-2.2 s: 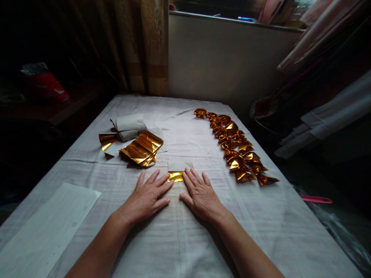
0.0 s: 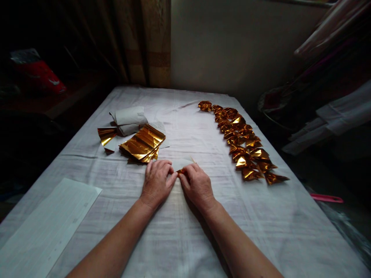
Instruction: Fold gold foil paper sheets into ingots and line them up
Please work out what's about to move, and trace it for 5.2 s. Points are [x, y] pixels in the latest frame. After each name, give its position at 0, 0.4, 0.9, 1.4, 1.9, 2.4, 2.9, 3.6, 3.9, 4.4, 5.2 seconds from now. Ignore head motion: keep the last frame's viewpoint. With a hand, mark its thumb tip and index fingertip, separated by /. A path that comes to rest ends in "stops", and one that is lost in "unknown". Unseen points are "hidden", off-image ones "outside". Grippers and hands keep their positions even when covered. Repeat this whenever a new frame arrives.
gold foil sheet (ingot): [179, 170] [178, 170] [179, 170] [181, 172] [187, 170] [187, 169] [184, 176] [182, 175] stops
left hand: [175, 173]/[173, 175] [174, 172]/[173, 174] [171, 172]/[173, 172] [175, 178]/[179, 173] [184, 179]/[180, 176] [180, 172]/[176, 175] [182, 190]/[181, 175] [184, 196]/[187, 179] [184, 195]/[186, 179] [184, 193]/[187, 179] [174, 177]/[176, 169]
right hand: [182, 174]/[181, 175] [179, 174]/[180, 177] [182, 176]/[181, 178] [183, 176]/[181, 178] [200, 177]/[192, 173] [194, 171]/[190, 170] [192, 180]/[190, 180] [190, 173]/[192, 175] [189, 174]/[192, 174] [194, 174]/[191, 175] [184, 182]/[185, 176]

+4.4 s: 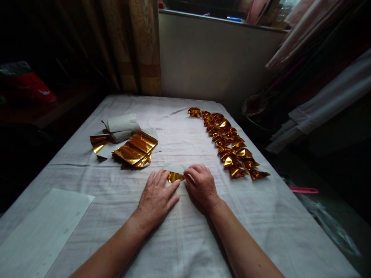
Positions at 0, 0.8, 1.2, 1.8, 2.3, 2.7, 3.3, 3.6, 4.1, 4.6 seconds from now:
left hand: [178, 195]/[179, 181] [167, 179]/[169, 172] [168, 180]/[169, 177] [168, 179]/[167, 181] [166, 177]/[167, 175] [168, 178]/[172, 174] [168, 180]/[173, 174] [169, 189]/[172, 175] [179, 188]/[181, 173] [169, 193]/[172, 178]
right hand: [186, 175]/[183, 176] [177, 184]/[178, 178] [179, 180]/[179, 179] [185, 174]/[185, 177] [185, 172]/[187, 173] [181, 177]/[177, 170] [184, 186]/[186, 169] unknown

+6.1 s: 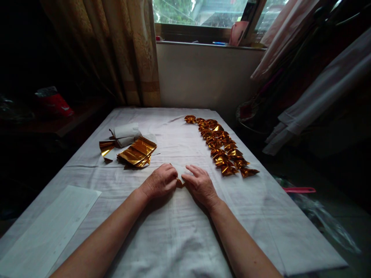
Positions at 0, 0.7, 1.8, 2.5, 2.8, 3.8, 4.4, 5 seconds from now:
gold foil sheet (ingot): [180, 179] [175, 170] [173, 169] [175, 168] [176, 168] [175, 168] stops
right hand: [187, 180]/[181, 176] [186, 179]/[178, 172] [178, 174]/[178, 173] [184, 170]/[180, 163] [184, 164]/[181, 158] [187, 172]/[185, 169] [181, 170]/[183, 169] [182, 168]/[181, 165]

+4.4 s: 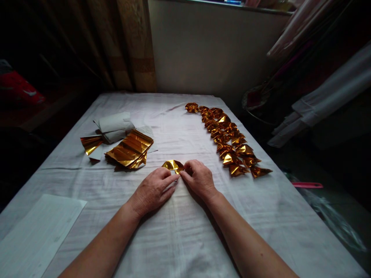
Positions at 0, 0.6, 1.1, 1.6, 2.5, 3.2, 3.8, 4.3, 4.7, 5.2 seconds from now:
left hand: [174, 186]/[181, 178] [174, 186]/[180, 183] [162, 178]/[165, 174] [165, 179]/[166, 175] [165, 174]/[166, 173] [164, 172]/[164, 170] [162, 172]/[168, 168] [163, 174]/[169, 168] [170, 183]/[176, 169] [164, 183]/[170, 170]
right hand: [183, 171]/[185, 170] [184, 169]/[182, 165] [179, 174]/[176, 170] [176, 181]/[175, 173] [173, 179]/[176, 172] [178, 168]/[180, 171] [176, 171]/[173, 163] [173, 180]/[175, 163] stops

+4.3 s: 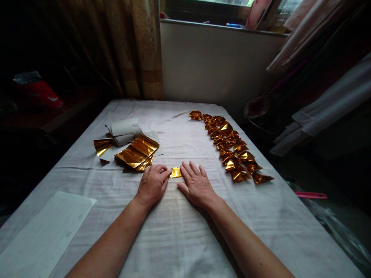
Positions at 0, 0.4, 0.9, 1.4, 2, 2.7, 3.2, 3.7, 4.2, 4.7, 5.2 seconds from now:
gold foil sheet (ingot): [176, 172] [179, 171] [177, 172] [175, 172] [175, 173] [176, 157] [176, 159] stops
left hand: [168, 176]/[174, 172] [175, 185]/[181, 173] [169, 186]/[175, 173] [168, 182]/[173, 175] [170, 174]/[171, 174] [167, 157]/[167, 161] stops
right hand: [178, 183]/[179, 167] [177, 184]/[179, 167] [176, 184]/[178, 166] [178, 184]/[177, 169] [181, 175]/[178, 172] [183, 154]/[178, 151] [184, 155]/[182, 159] [183, 155]/[183, 161] [182, 156]/[180, 161] stops

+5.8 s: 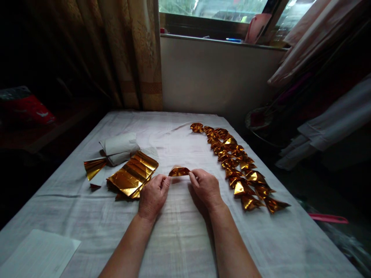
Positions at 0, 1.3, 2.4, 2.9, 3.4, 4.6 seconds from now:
gold foil sheet (ingot): [179, 172] [200, 136] stops
left hand: [168, 177]/[167, 182] [165, 177]/[166, 185] [165, 177]/[166, 186] [165, 177]/[166, 186] [166, 177]/[165, 189] [146, 180]/[145, 180]
right hand: [191, 173]/[190, 177] [199, 145]/[197, 143] [196, 140]/[198, 134] [194, 143]/[194, 136] [180, 161]/[178, 158] [185, 186]/[180, 182]

